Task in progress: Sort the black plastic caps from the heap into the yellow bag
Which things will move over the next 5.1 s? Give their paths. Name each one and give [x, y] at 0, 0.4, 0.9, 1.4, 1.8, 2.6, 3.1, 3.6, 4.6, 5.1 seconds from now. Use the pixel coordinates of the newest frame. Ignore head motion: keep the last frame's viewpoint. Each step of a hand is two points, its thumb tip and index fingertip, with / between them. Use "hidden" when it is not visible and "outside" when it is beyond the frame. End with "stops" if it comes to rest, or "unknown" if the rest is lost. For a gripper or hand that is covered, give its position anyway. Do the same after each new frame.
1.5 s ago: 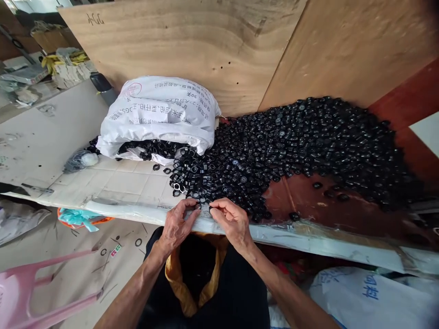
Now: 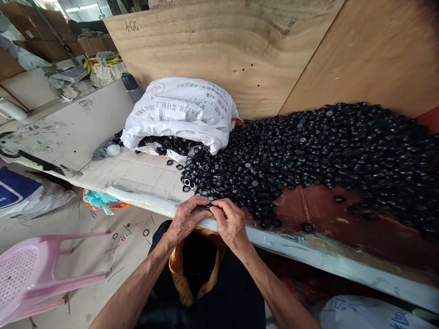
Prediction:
yellow bag: [196, 263] [196, 263] [196, 263] [196, 263] [196, 263] [196, 263] [196, 263] [196, 263] [209, 267] [207, 271]
black plastic cap: [209, 207] [210, 206] [211, 205] [210, 213] [206, 218] [204, 231] [203, 248] [207, 260] hidden hidden
left hand: [210, 212]/[209, 204] [210, 211]/[210, 205] [209, 212]/[209, 206] [209, 217]/[209, 210] [206, 223]/[206, 217] [204, 239]/[202, 229] [202, 252]/[202, 245] [206, 264]/[206, 258] unknown
right hand: [214, 206]/[210, 207] [214, 207]/[212, 203] [212, 208]/[210, 200] [212, 218]/[208, 208] [211, 222]/[208, 224] [209, 233]/[208, 238] [206, 252]/[204, 249] [209, 260]/[208, 269] [223, 248]/[225, 240] [248, 252]/[241, 251]

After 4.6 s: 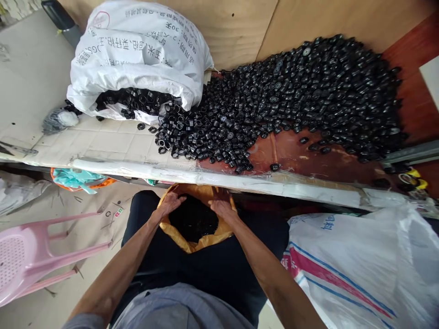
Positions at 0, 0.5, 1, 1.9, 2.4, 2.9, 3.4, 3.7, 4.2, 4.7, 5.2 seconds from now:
black plastic cap: hidden hidden [206, 161] [198, 158] [187, 159] [188, 161] [190, 166] [190, 170] [189, 178] [190, 181] [190, 186]
right hand: [206, 202]/[207, 196] [221, 194]/[216, 194] [208, 163]/[207, 162] [204, 161]/[198, 156] [194, 161]/[187, 156] [193, 162]/[189, 158] [193, 167]/[191, 165] [192, 170]/[192, 172] [192, 179]/[189, 176] [197, 182]/[195, 186] [195, 190]/[191, 190]

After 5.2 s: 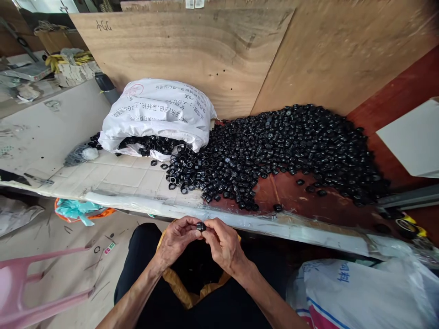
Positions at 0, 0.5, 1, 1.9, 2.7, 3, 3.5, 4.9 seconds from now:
black plastic cap: hidden hidden [207, 197] [199, 210] [201, 219] [201, 218] [200, 224] hidden
left hand: [201, 231]/[201, 226] [190, 238]/[191, 234] [188, 195]/[189, 194] [198, 216]/[197, 208] [201, 223]/[201, 215] [200, 222]/[200, 215] [199, 228]/[201, 221] [196, 196]/[193, 195]
right hand: [206, 232]/[203, 231] [204, 229]/[204, 230] [210, 201]/[208, 198] [203, 212]/[199, 210] [209, 216]/[204, 222] [206, 222]/[204, 223] [206, 221]/[204, 228] [205, 201]/[202, 197]

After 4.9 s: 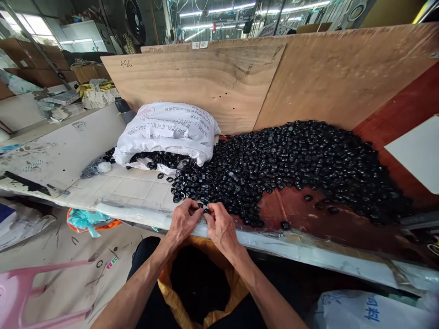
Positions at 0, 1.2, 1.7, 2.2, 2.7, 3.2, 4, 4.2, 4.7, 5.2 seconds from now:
black plastic cap: [206, 210] [205, 213] [206, 214] [205, 213] [205, 212] [203, 219] [204, 236] [205, 240] [208, 251] [202, 255]
left hand: [200, 209]/[198, 207] [207, 215]/[206, 211] [208, 217]/[207, 211] [206, 217]/[206, 211] [206, 216]/[206, 211] [203, 223]/[202, 217] [201, 240]/[202, 233] [203, 243]/[204, 236] [202, 254]/[212, 246] [197, 261]/[206, 253]
right hand: [209, 214]/[206, 210] [210, 214]/[206, 214] [211, 213]/[210, 206] [209, 213]/[211, 225] [210, 214]/[208, 215] [209, 224]/[207, 224] [208, 240]/[206, 241] [212, 240]/[209, 240] [210, 240]/[211, 258] [205, 247]/[203, 261]

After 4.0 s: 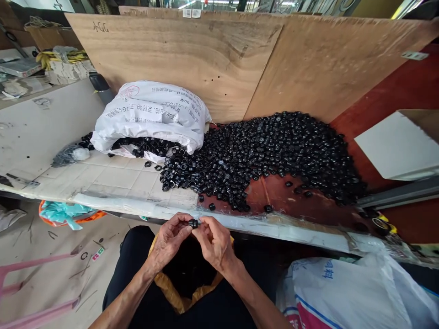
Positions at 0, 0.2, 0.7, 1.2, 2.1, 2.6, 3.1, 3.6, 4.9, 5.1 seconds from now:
black plastic cap: [194, 223] [196, 227] [198, 236] [192, 240] hidden hidden hidden hidden hidden hidden
black plastic cap: hidden hidden hidden hidden [207, 203] [196, 204] [199, 211] [199, 217] [196, 225] [197, 227]
left hand: [192, 227]/[192, 220] [194, 229]/[194, 223] [192, 240]/[202, 232] [187, 246]/[196, 238] [183, 199]/[184, 193] [195, 208]/[191, 202] [200, 217]/[197, 209] [201, 221]/[200, 213] [197, 229]/[196, 223] [197, 230]/[196, 224]
right hand: [198, 227]/[197, 227] [202, 226]/[199, 226] [200, 226]/[201, 242] [195, 233]/[193, 246] [209, 204]/[209, 203] [199, 207]/[198, 203] [203, 214]/[201, 208] [204, 213]/[203, 214] [200, 227]/[198, 226] [201, 230]/[199, 229]

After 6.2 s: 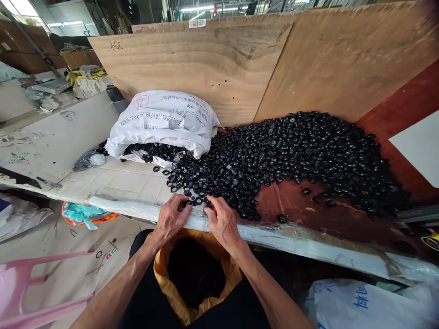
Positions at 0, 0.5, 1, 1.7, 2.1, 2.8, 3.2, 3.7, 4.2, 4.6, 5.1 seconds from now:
black plastic cap: [208, 205] [211, 205] [207, 208] [205, 210] [206, 210] [205, 211] [201, 216] [200, 224] [210, 237] [209, 243] hidden
left hand: [190, 205]/[190, 200] [205, 212]/[202, 203] [206, 215]/[203, 205] [205, 215]/[206, 210] [205, 215]/[206, 210] [204, 216]/[203, 210] [200, 221]/[199, 215] [200, 229]/[201, 222] [205, 240]/[212, 234] [209, 248]/[211, 242] [197, 228]/[196, 219]
right hand: [210, 208]/[205, 202] [211, 208]/[212, 202] [212, 210]/[210, 206] [206, 208]/[212, 217] [208, 210]/[210, 215] [208, 213]/[207, 214] [206, 219]/[206, 219] [205, 226]/[203, 223] [213, 232]/[215, 242] [213, 241]/[213, 246] [234, 227]/[235, 228]

